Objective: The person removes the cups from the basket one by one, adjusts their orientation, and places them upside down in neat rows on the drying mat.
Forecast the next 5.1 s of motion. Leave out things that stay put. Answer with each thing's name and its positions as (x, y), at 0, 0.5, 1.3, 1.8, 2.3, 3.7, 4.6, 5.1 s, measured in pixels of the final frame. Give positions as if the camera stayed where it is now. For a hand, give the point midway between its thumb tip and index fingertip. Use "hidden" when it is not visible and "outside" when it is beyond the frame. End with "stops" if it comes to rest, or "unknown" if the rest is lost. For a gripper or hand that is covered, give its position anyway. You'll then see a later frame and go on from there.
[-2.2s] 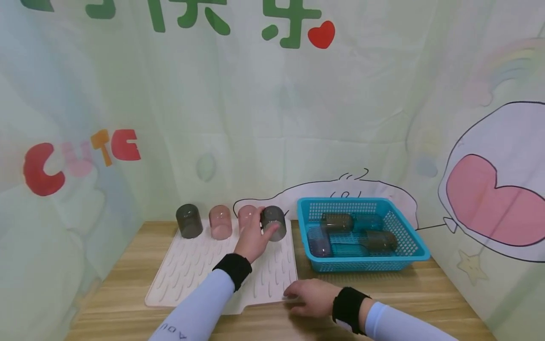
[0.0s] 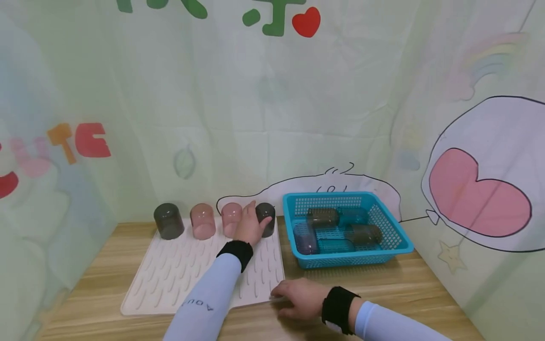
left hand: (252, 208) (252, 209) (230, 264) (227, 298) (227, 308) stops
right hand: (266, 302) (266, 304) (264, 305) (264, 305) (267, 290) (334, 239) stops

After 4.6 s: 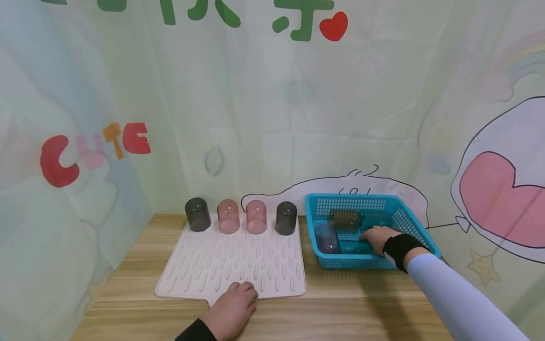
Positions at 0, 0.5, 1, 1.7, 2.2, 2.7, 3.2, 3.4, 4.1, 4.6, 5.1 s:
teal translucent cup: (356, 247) (357, 246) (361, 242) (355, 230) (339, 233) (329, 239) (312, 251) (306, 256) (298, 264) (296, 267) (297, 269)
left hand: (248, 300) (248, 300) (248, 300) (247, 300) (247, 300) (247, 300) (248, 300) (248, 300) (265, 259) (286, 267) (286, 269)
right hand: (354, 241) (355, 243) (358, 239) (352, 226) (338, 228) (324, 234) (309, 243) (303, 247) (294, 254) (291, 257) (289, 259)

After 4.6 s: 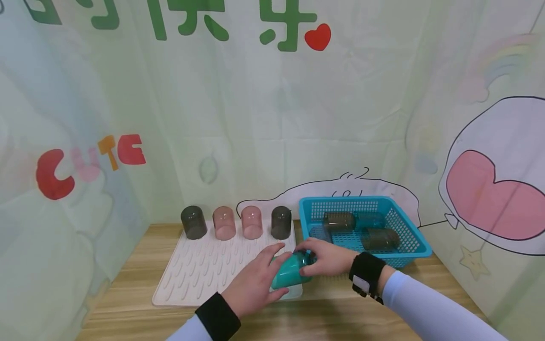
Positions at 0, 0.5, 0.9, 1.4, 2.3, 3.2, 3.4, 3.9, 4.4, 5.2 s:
teal translucent cup: (290, 269) (292, 271) (288, 272) (275, 272) (273, 275) (265, 264) (262, 263) (254, 255) (222, 239) (185, 243)
left hand: (281, 270) (281, 272) (277, 270) (266, 266) (262, 267) (252, 260) (249, 257) (241, 250) (208, 235) (172, 238)
right hand: (286, 260) (284, 262) (281, 260) (277, 261) (271, 264) (276, 278) (277, 287) (281, 297) stops

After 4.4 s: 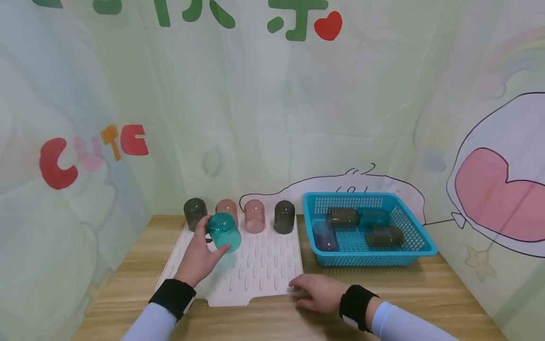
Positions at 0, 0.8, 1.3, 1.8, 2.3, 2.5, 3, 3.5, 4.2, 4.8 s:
teal translucent cup: (225, 233) (188, 236) (191, 240) stops
left hand: (211, 229) (175, 230) (178, 235) (178, 236) (177, 237) (178, 235) (197, 230) (230, 258) (247, 290) (247, 293)

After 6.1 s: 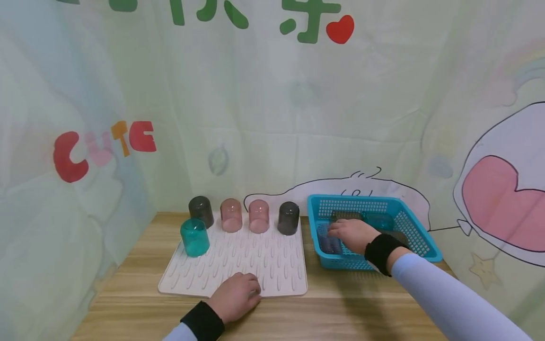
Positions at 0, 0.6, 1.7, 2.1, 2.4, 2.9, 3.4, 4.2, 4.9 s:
pink translucent cup: (330, 240) (330, 240) (335, 243) (337, 242) (338, 238) (338, 229) (333, 225) (319, 227) (300, 246)
right hand: (322, 236) (319, 238) (321, 240) (327, 237) (326, 236) (327, 230) (321, 226) (309, 229) (290, 245)

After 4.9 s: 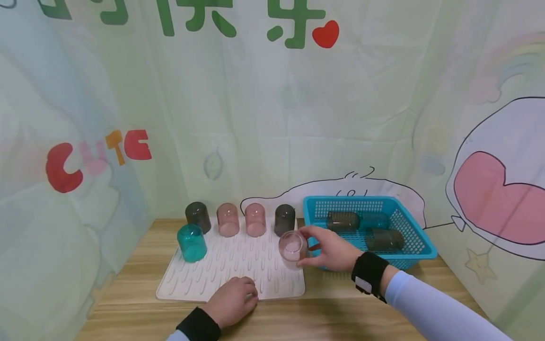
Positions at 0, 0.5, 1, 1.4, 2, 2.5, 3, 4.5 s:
pink translucent cup: (293, 247) (288, 255) (284, 261) (283, 263) (280, 267) (275, 269) (265, 259) (226, 241)
left hand: (248, 297) (255, 269) (268, 260) (275, 263) (276, 265) (272, 264) (261, 256) (217, 234)
right hand: (284, 247) (279, 252) (275, 256) (274, 258) (273, 262) (276, 261) (278, 279) (285, 300)

